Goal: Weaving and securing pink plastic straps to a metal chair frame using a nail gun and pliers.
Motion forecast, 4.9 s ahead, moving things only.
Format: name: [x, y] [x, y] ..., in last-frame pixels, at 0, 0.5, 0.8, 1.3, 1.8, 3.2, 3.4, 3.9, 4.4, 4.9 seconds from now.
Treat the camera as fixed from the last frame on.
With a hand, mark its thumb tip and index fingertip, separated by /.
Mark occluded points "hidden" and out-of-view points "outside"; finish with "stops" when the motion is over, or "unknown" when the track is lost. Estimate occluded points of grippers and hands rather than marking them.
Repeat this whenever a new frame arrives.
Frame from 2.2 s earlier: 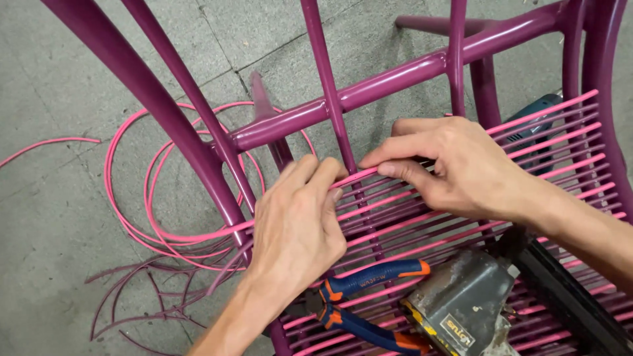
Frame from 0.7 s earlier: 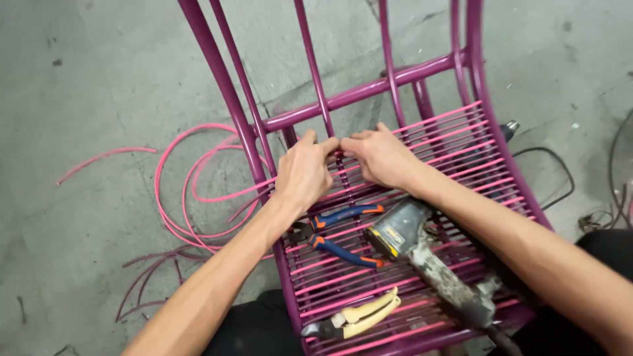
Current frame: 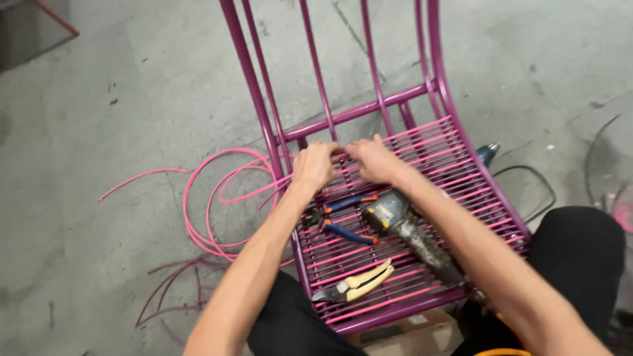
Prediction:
gray pneumatic nail gun: [413, 235] [413, 235] [413, 235] [413, 235] [413, 235] [422, 229] [417, 211] [359, 162] [354, 161] [344, 159]
long pink plastic strap: [340, 156] [339, 161] [338, 159] [334, 158] [332, 156] [332, 155] [329, 154] [325, 153] stops
purple plastic strap: [269, 200] hidden hidden hidden [251, 204] [248, 201] [246, 200] [252, 195] stops
left hand: [330, 164]/[336, 154] [322, 175]/[334, 160] [319, 180]/[332, 158] [317, 180]/[329, 156] [317, 180]/[328, 156] [314, 176]/[327, 154] [314, 175]/[325, 154] [312, 170]/[323, 152] stops
right hand: [363, 165]/[350, 155] [356, 170]/[343, 157] [353, 170]/[342, 155] [350, 167]/[338, 142] [347, 160]/[338, 140] [397, 254]/[419, 198] [395, 221]/[422, 202] [353, 137]/[361, 181] [347, 136]/[349, 178] [335, 138]/[349, 181]

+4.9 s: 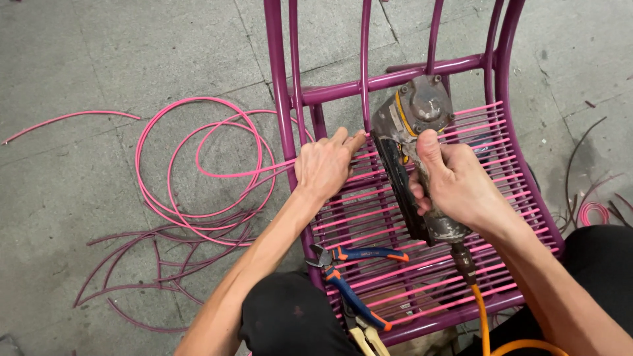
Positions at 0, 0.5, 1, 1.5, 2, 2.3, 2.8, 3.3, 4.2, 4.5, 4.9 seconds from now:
gray pneumatic nail gun: [425, 160] [413, 164] [488, 204] [508, 227] [496, 220] [490, 198] [491, 208] stops
blue and orange pliers: [346, 271] [346, 271] [346, 271] [346, 271] [346, 271] [346, 271] [346, 271] [338, 268] [391, 181] [391, 177] [384, 188]
purple plastic strap: [267, 178] [263, 184] [261, 182] [262, 184] [375, 114] [367, 118] [381, 116] [380, 115] [374, 111] [380, 111] [396, 125]
left hand: [349, 157]/[364, 133] [348, 154]/[364, 134] [347, 153]/[364, 132] [344, 157]/[365, 133] [357, 136]/[356, 135] [368, 146]/[356, 145] [366, 140]/[365, 138] [360, 140]/[366, 133] [350, 141]/[351, 146] [355, 142]/[356, 146] [358, 144]/[358, 142]
right hand: [421, 132]/[422, 186] [403, 140]/[407, 189] [473, 189]/[477, 224] [508, 232]/[510, 248] [503, 234]/[501, 247] [488, 198]/[453, 190] [436, 255]/[453, 215] [336, 287]/[346, 233] [400, 165]/[375, 173] [399, 163]/[375, 167] [391, 204]/[394, 193]

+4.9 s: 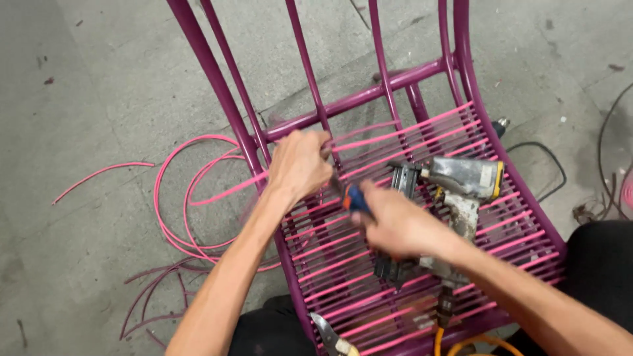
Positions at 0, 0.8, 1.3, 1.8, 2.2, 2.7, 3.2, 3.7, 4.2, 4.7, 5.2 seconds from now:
gray pneumatic nail gun: [456, 211] [456, 211] [456, 211] [456, 211] [456, 211] [456, 211] [456, 211] [471, 213] [433, 169] [372, 150] [369, 150]
blue and orange pliers: [354, 198] [324, 258] stops
long pink plastic strap: [336, 149] [339, 152] [334, 152] [336, 148] [338, 152] [334, 149] [337, 145] [337, 147] [332, 144] [328, 141] [327, 139]
purple plastic strap: [356, 133] hidden hidden hidden [254, 212] [252, 210] [254, 214] [254, 210] [249, 216] [244, 213] [242, 214]
left hand: [320, 158]/[321, 156] [327, 161]/[334, 147] [324, 159]/[326, 151] [319, 169]/[327, 148] [321, 157]/[325, 151] [314, 163]/[328, 151] [318, 172]/[330, 151] [317, 174]/[329, 147] [318, 173]/[327, 145] [313, 171]/[325, 143] [310, 169]/[322, 144]
right hand: [359, 215]/[362, 202] [365, 161]/[363, 143] [353, 151]/[342, 144] [394, 141]/[393, 127] [359, 154]/[347, 147] [368, 154]/[341, 144] [373, 152]/[346, 130] [487, 214]/[514, 213] [456, 175]/[441, 168] [367, 161]/[388, 186] [368, 166]/[386, 186]

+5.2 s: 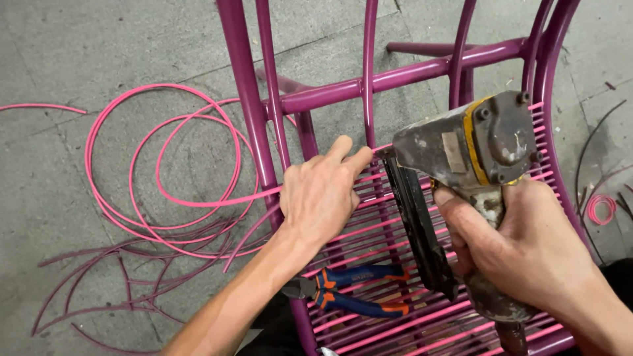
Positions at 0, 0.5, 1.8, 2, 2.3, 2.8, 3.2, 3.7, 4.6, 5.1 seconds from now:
gray pneumatic nail gun: [475, 198] [464, 203] [509, 215] [492, 202] [481, 200] [480, 194] [462, 205] [454, 208] [508, 297] [522, 308]
blue and orange pliers: [344, 290] [344, 290] [344, 290] [344, 290] [344, 290] [344, 290] [344, 290] [344, 290] [344, 290] [332, 298]
long pink plastic strap: [374, 150] [374, 151] [376, 155] [376, 153] [374, 153] [372, 153] [372, 153] [369, 159] [391, 169] [382, 163]
purple plastic strap: [247, 235] [248, 234] [254, 240] [253, 237] [253, 236] [252, 235] [253, 235] [250, 240] [377, 166] [391, 137]
left hand: [345, 185]/[367, 156] [348, 193]/[366, 155] [351, 190]/[365, 161] [348, 189]/[365, 160] [346, 185]/[362, 158] [345, 185]/[361, 157] [347, 187]/[359, 159] [346, 192]/[360, 161] [378, 180]/[387, 167] [379, 165]/[384, 158]
right hand: [439, 203]/[459, 233] [427, 204]/[450, 245] [461, 205]/[465, 240] [446, 194]/[458, 234] [438, 196]/[450, 233] [439, 194]/[459, 228] [421, 199]/[435, 238] [426, 204]/[453, 239] [464, 316]/[512, 251] [374, 333]/[357, 276]

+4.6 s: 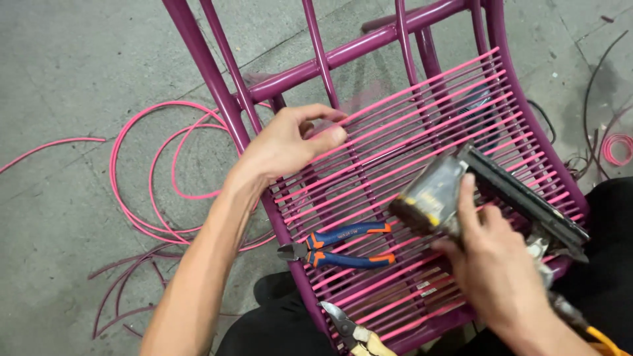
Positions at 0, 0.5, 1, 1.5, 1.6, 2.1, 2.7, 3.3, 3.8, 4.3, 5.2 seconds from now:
gray pneumatic nail gun: [470, 218] [457, 215] stops
blue and orange pliers: [334, 247] [317, 247] [346, 174] [349, 160] [348, 159] [376, 159] [344, 151] [356, 149] [374, 137] [368, 231] [365, 236]
long pink plastic strap: [344, 122] [341, 120] [340, 116] [346, 114] [347, 108] [344, 101] [344, 101] [347, 106] [356, 104] [348, 112] [345, 120]
purple plastic strap: [331, 121] [342, 95] [348, 94] [352, 84] [358, 88] [356, 78] [355, 74] [358, 80] [371, 83] [347, 90] [202, 149]
left hand: [334, 133]/[342, 121] [336, 121]/[342, 116] [332, 114]/[330, 115] [338, 114]/[330, 121] [336, 113]/[332, 116] [331, 107]/[331, 108] [335, 100]/[331, 111] [339, 103]/[333, 111] [336, 107]/[338, 102] [335, 115]/[334, 116] [330, 130]/[334, 124]
right hand: [439, 245]/[472, 177] [354, 268]/[330, 219] [352, 178]/[337, 179] [344, 166]/[339, 161] [343, 170]/[349, 159] [391, 171]/[374, 176] [353, 158]/[342, 149] [347, 164]/[351, 142] [377, 194]/[396, 150] [373, 266]/[381, 213] [360, 118]/[352, 115]

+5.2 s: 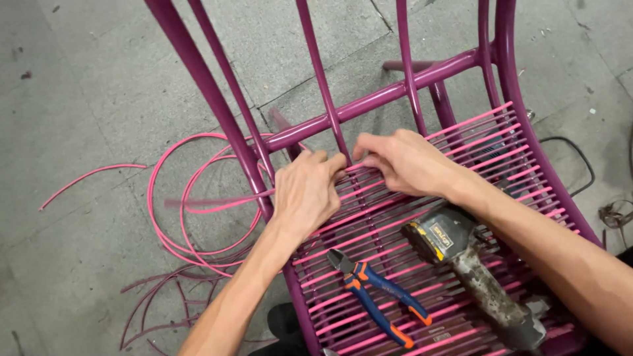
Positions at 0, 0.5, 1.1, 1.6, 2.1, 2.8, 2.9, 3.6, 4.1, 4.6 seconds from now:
teal and black heat gun: [490, 150] [490, 150] [490, 150] hidden hidden [491, 155] [458, 169] [485, 154] [444, 166] [395, 186]
long pink plastic strap: [351, 168] [351, 166] [349, 164] [341, 168] [337, 167] [327, 170] [325, 172] [324, 169] [317, 175] [277, 188]
purple plastic strap: [213, 202] [229, 216] [232, 208] [236, 206] [344, 159] [305, 129] [304, 133] [299, 132] [287, 149] [231, 163]
left hand: [336, 179]/[340, 173] [326, 187]/[339, 168] [324, 182]/[332, 171] [339, 178]/[324, 179] [325, 179]/[328, 171] [321, 169]/[313, 166] [323, 170]/[312, 168] [318, 171]/[303, 173] [310, 178]/[292, 186] [268, 189]/[261, 198]
right hand: [367, 166]/[359, 162] [382, 168]/[362, 161] [370, 158]/[361, 156] [536, 153]/[534, 150] [518, 157]/[518, 158] [554, 210]/[506, 216] [514, 227]/[492, 241] [536, 209]/[479, 223] [489, 229]/[436, 236] [435, 252]/[387, 257]

